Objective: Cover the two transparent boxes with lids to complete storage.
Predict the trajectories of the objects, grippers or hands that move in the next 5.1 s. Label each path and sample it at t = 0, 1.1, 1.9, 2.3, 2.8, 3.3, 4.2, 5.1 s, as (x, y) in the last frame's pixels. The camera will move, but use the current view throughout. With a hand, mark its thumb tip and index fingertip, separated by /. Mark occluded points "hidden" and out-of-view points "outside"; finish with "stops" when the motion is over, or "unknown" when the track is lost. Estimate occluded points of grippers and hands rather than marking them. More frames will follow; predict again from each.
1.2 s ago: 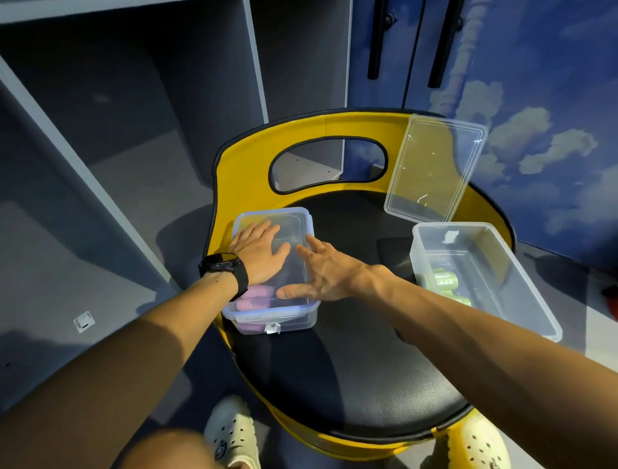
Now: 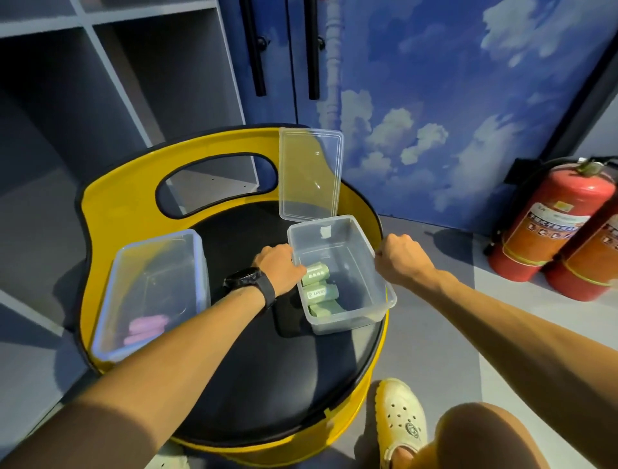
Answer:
clear plastic box with green rolls: (339, 275) (278, 280) stops
clear rectangular plastic lid: (310, 175) (310, 175) (308, 174) (309, 176) (290, 170) (254, 205) (267, 264) (272, 272)
left hand: (302, 261)/(295, 257) (239, 246)/(235, 238) (279, 177)/(277, 177) (278, 178)/(282, 183) (255, 178)/(262, 186) (202, 214)/(215, 215) (227, 262)/(228, 254) (231, 269)/(236, 273)
right hand: (379, 254)/(379, 260) (315, 244)/(314, 252) (340, 187)/(339, 196) (342, 188)/(343, 193) (329, 181)/(328, 187) (296, 212)/(290, 213) (304, 242)/(292, 245) (314, 256)/(303, 248)

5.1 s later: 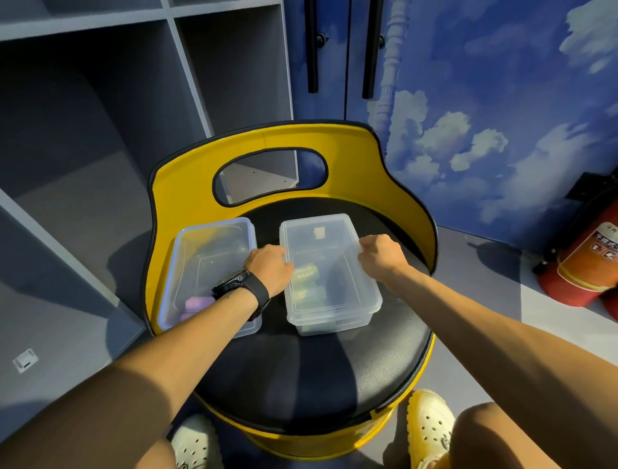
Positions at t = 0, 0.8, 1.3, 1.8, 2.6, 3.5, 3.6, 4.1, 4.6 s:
left hand: (287, 260)/(290, 264) (285, 261)/(287, 263) (284, 261)/(288, 262) (288, 268)/(292, 262) (289, 252)/(288, 232) (300, 310)/(293, 260) (300, 314)/(292, 263) (308, 311)/(295, 265) (308, 289)/(298, 265)
right hand: (370, 254)/(357, 246) (359, 249)/(357, 242) (360, 248)/(354, 244) (355, 245)/(357, 245) (349, 234)/(352, 239) (371, 293)/(365, 289) (373, 301)/(368, 296) (366, 298)/(361, 270) (356, 284)/(353, 257)

